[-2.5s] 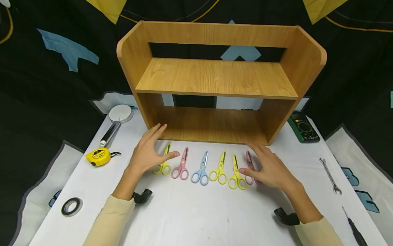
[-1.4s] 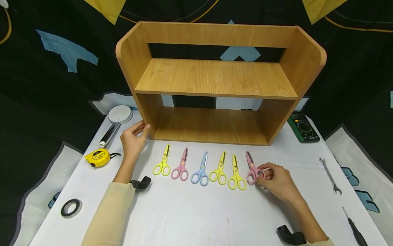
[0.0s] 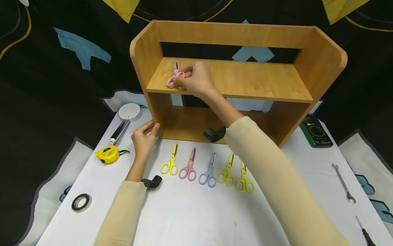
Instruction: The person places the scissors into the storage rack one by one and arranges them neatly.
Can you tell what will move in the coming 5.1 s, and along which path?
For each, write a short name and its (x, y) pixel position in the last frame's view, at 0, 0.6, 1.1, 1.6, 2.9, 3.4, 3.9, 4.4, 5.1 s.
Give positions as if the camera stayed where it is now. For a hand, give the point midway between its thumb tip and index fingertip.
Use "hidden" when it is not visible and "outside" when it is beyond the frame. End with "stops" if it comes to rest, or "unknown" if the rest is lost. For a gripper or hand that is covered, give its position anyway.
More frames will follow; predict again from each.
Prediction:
yellow scissors: (244, 178) (244, 178) (244, 178) (244, 178) (249, 159) (224, 87) (199, 77) (195, 79) (196, 79)
right hand: (173, 77) (176, 80) (234, 116) (242, 164) (249, 165) (224, 94) (197, 80) (199, 82) (238, 144)

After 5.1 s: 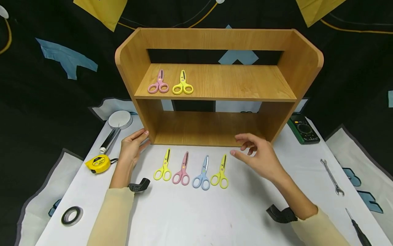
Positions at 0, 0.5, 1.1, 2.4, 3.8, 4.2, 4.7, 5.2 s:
yellow scissors: (221, 174) (221, 174) (222, 173) (216, 84) (205, 84) stops
right hand: (227, 146) (221, 178) (219, 180) (217, 90) (212, 147) (204, 177) (199, 182) (204, 179)

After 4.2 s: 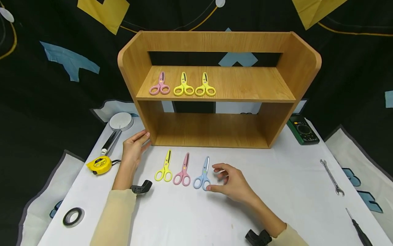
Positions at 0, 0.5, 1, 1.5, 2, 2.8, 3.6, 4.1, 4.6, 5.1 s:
light blue scissors: (204, 176) (204, 175) (206, 173) (213, 165) (238, 96) (228, 85) stops
right hand: (204, 177) (200, 183) (205, 179) (214, 171) (239, 106) (228, 91) (208, 147) (184, 176) (180, 181) (190, 174)

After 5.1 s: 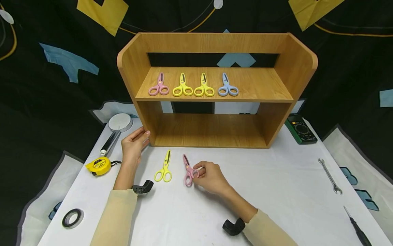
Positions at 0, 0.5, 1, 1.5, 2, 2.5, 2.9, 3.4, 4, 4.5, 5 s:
pink scissors: (189, 171) (220, 137) (253, 83) (249, 85) stops
yellow scissors: (165, 169) (165, 169) (165, 169) (165, 169) (165, 169) (165, 169) (165, 169) (165, 168) (170, 167) (204, 140) (267, 83)
right hand: (189, 174) (223, 146) (255, 88) (248, 88) (248, 97) (196, 148) (170, 168) (161, 174) (169, 170) (208, 148) (269, 91)

